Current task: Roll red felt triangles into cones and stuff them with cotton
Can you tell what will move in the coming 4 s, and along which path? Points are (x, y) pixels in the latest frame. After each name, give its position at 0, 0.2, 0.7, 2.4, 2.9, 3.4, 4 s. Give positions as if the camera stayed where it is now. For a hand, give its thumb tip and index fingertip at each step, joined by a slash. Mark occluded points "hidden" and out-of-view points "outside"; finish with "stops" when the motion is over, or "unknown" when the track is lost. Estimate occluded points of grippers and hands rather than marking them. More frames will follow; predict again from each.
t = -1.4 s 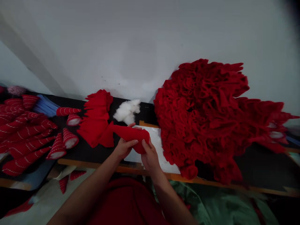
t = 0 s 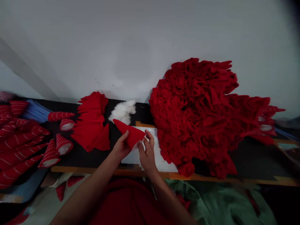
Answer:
red felt cone: (131, 134) (130, 134) (133, 135) (176, 160) hidden hidden hidden
left hand: (128, 130)/(133, 129) (129, 129)/(135, 129) (131, 131)/(135, 130) (179, 166)/(175, 149) (208, 224)/(206, 205) (164, 184)/(162, 176) (94, 165)/(96, 155)
right hand: (141, 142)/(140, 136) (143, 143)/(144, 135) (139, 144)/(143, 133) (187, 179)/(189, 167) unknown

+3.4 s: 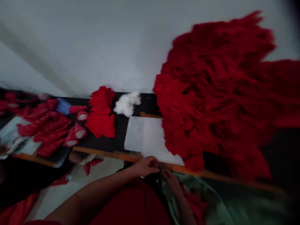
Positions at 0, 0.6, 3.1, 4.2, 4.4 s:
red felt cone: (109, 128) (109, 128) (139, 124) (136, 126) (135, 127)
left hand: (158, 171)/(158, 164) (98, 147)/(100, 140) (129, 109)/(132, 107) (130, 113)/(129, 112) (126, 112)/(129, 114)
right hand: (157, 164)/(156, 164) (130, 130)/(129, 129) unknown

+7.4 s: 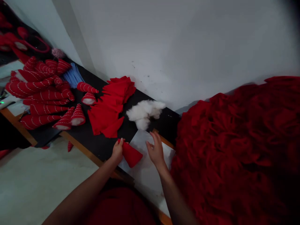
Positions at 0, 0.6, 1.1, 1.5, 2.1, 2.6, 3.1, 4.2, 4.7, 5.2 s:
red felt cone: (131, 154) (136, 158) (136, 158) (136, 158) (136, 158) (136, 158) (134, 153) (134, 154) (138, 157) (156, 146)
white cotton pile: (144, 113) (145, 115) (147, 116) (153, 124) stops
white cotton tuft: hidden (145, 131) (167, 145) (151, 147) (143, 139) (151, 142) (152, 170) (148, 171) (145, 157) hidden
left hand: (123, 138)/(124, 140) (139, 127)/(139, 129) (139, 123)/(140, 127) (155, 148)/(153, 143) (150, 144)/(148, 139) (144, 139)/(154, 142) (138, 163)/(138, 155) (135, 161)/(135, 159) (140, 154)/(140, 153) (156, 150)/(151, 136)
right hand: (147, 142)/(149, 134) (144, 132)/(142, 129) (171, 149)/(170, 144) (153, 145)/(154, 139) (140, 150)/(142, 140) (148, 144)/(149, 138) (153, 165)/(155, 163) (149, 165)/(150, 164) (143, 161)/(144, 155) (150, 156)/(147, 154)

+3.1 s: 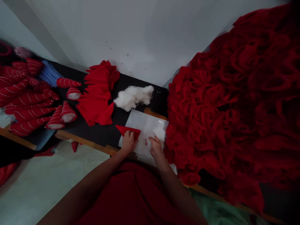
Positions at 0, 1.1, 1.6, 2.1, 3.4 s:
red felt cone: (130, 132) (130, 133) (132, 131) (141, 113) (141, 119)
white cotton tuft: (149, 141) (145, 143) (139, 132) hidden hidden
left hand: (137, 140)/(135, 134) (133, 139)/(133, 138) (134, 130)/(134, 129) (139, 114)/(134, 105) (139, 117)/(139, 112)
right hand: (149, 137)/(150, 136) (145, 137)/(147, 137) (138, 135)/(138, 129) (139, 125)/(137, 124) (135, 122)/(133, 117)

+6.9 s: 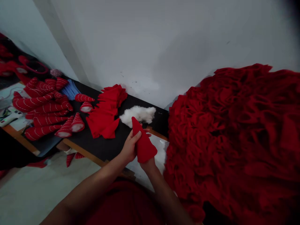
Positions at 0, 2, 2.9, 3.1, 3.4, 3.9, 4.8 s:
red felt cone: (143, 144) (138, 143) (137, 142) (130, 146) (134, 149) (139, 154) (139, 154)
white cotton pile: (138, 115) (138, 115) (138, 115) (138, 115) (138, 115) (133, 115) (132, 106)
left hand: (140, 131)/(141, 125) (134, 127)/(136, 127) (133, 130)/(138, 133) (130, 137)/(131, 138) unknown
right hand: (137, 141)/(132, 138) (135, 151)/(133, 139) unknown

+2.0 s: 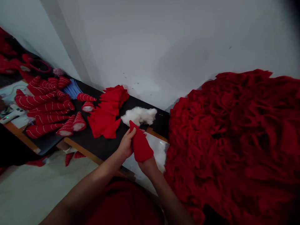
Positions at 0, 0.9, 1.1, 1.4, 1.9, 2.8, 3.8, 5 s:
red felt cone: (140, 144) (138, 143) (131, 146) (135, 150) (139, 155) stops
white cotton pile: (139, 116) (139, 116) (139, 116) (139, 116) (135, 115) (134, 106) (133, 110) (133, 110)
white cotton tuft: hidden hidden hidden hidden hidden (163, 130) hidden (141, 137)
left hand: (136, 128)/(138, 127) (135, 131)/(140, 134) (132, 137)/(133, 139) unknown

